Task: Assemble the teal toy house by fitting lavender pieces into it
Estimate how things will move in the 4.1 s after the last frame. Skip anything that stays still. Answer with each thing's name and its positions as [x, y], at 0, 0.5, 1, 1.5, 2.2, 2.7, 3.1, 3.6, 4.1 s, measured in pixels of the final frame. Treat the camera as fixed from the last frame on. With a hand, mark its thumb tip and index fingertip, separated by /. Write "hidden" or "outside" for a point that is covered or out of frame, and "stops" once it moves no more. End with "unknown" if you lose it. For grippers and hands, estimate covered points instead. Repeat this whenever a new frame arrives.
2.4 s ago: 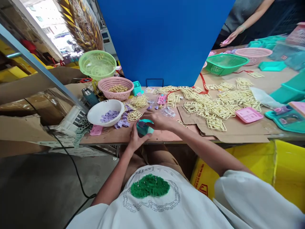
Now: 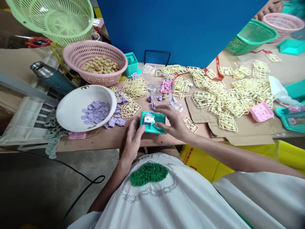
teal toy house: [152, 123] [153, 132] [152, 132] [150, 128] [156, 125] [152, 132] [152, 135] [149, 134] [144, 127]
lavender plastic piece: [149, 119] [148, 137] [147, 138] [151, 135] [154, 133] [146, 136] [146, 139] [145, 138] [139, 129]
left hand: [143, 125]/[140, 115] [143, 133]/[139, 120] [145, 135]/[142, 125] [142, 132]/[141, 130] [145, 132]/[147, 137] [142, 129]/[142, 123] [144, 135]/[142, 127] [142, 133]/[138, 126] [137, 128]/[134, 123]
right hand: [155, 122]/[153, 111] [152, 137]/[158, 109] [148, 137]/[155, 115] [151, 135]/[153, 127] [152, 137]/[151, 127] [152, 132]/[156, 112] [150, 140]/[157, 114] [161, 129]/[165, 110] [167, 119]/[165, 122]

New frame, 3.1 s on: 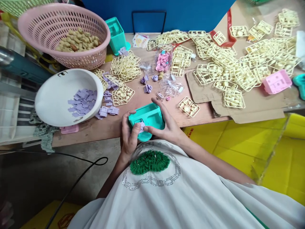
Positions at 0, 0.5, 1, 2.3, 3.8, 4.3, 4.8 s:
teal toy house: [147, 122] [144, 121] [138, 114] [148, 117] [154, 118] stops
lavender plastic piece: [141, 127] [140, 125] [132, 116] [149, 123] [160, 128] stops
tiny pink peg: hidden hidden hidden [159, 119] [164, 128] [161, 128] [163, 129]
left hand: [137, 123]/[135, 114] [135, 121]/[131, 114] [129, 116]/[126, 110] [146, 124]/[140, 129] [150, 121]/[150, 133] [146, 121]/[148, 133] [147, 120]/[148, 131]
right hand: [144, 128]/[150, 98] [155, 115]/[159, 92] [164, 102]/[162, 105] [161, 118]/[164, 120] [168, 129]/[165, 135] [163, 128]/[163, 132] [165, 128]/[160, 128]

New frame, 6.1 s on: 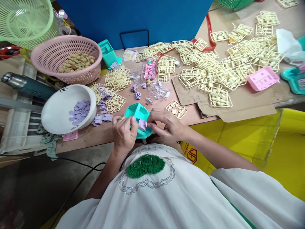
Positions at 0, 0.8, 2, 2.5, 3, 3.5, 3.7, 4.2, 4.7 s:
teal toy house: [138, 120] [139, 118] [129, 123] [133, 122] stops
lavender plastic piece: [142, 125] [143, 124] [122, 120] hidden hidden hidden hidden hidden hidden
left hand: [132, 118]/[135, 129] [135, 116]/[137, 128] [131, 126]/[116, 114] [135, 126]/[120, 114] [136, 127]/[121, 112] [135, 129]/[122, 114] [136, 130]/[123, 113] stops
right hand: [148, 125]/[148, 128] [147, 123]/[148, 127] [136, 116]/[134, 116] [124, 124]/[121, 118] [124, 124]/[122, 116] [128, 120]/[124, 118] [127, 120]/[125, 118] [125, 121]/[122, 119] [129, 121]/[128, 118]

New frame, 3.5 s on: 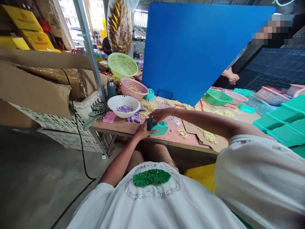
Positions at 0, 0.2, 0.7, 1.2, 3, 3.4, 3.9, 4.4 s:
teal toy house: [158, 128] [158, 128] [157, 129] [158, 127] [159, 120] [158, 126] stops
lavender plastic piece: hidden hidden hidden hidden [162, 123] [162, 130] [161, 128] [160, 128]
right hand: [155, 124]/[153, 122] [154, 124]/[154, 122] [154, 123]/[151, 122] [155, 125]/[155, 123] [159, 125]/[162, 126] [159, 132]/[163, 133] [158, 129]/[162, 131] [158, 128]/[162, 131]

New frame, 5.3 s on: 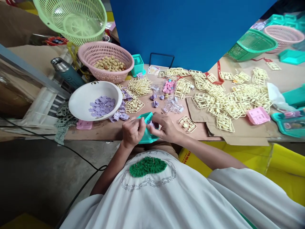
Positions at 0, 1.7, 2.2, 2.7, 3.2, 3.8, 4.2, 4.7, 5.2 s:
lavender plastic piece: [152, 127] [140, 124] [141, 125] [142, 126] [143, 126] [148, 128] stops
tiny pink peg: hidden hidden hidden [140, 120] [148, 123] [152, 129] stops
left hand: [145, 120]/[143, 130] [141, 133]/[137, 117] [142, 124]/[144, 121] [138, 122]/[141, 117] [149, 138]/[138, 117] [149, 139]/[144, 119] [149, 137]/[146, 119] [150, 137]/[145, 120] [154, 136]/[147, 120]
right hand: [147, 126]/[157, 130] [170, 122]/[169, 124] [149, 128]/[147, 127] [144, 121]/[140, 121] [147, 122]/[150, 125] [153, 128]/[155, 129] [156, 129]/[157, 132] [154, 128]/[156, 134] [155, 128]/[158, 135]

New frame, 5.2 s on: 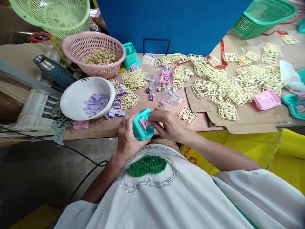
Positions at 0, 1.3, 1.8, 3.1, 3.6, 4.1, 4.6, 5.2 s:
tiny pink peg: [146, 123] [150, 125] [150, 124] [147, 121] [149, 121] [149, 121] [151, 121] [152, 121]
right hand: [148, 123]/[152, 130] [147, 128]/[154, 126] [147, 125]/[154, 125] [147, 123]/[149, 121] [151, 122]/[151, 124] [148, 122]/[152, 124] stops

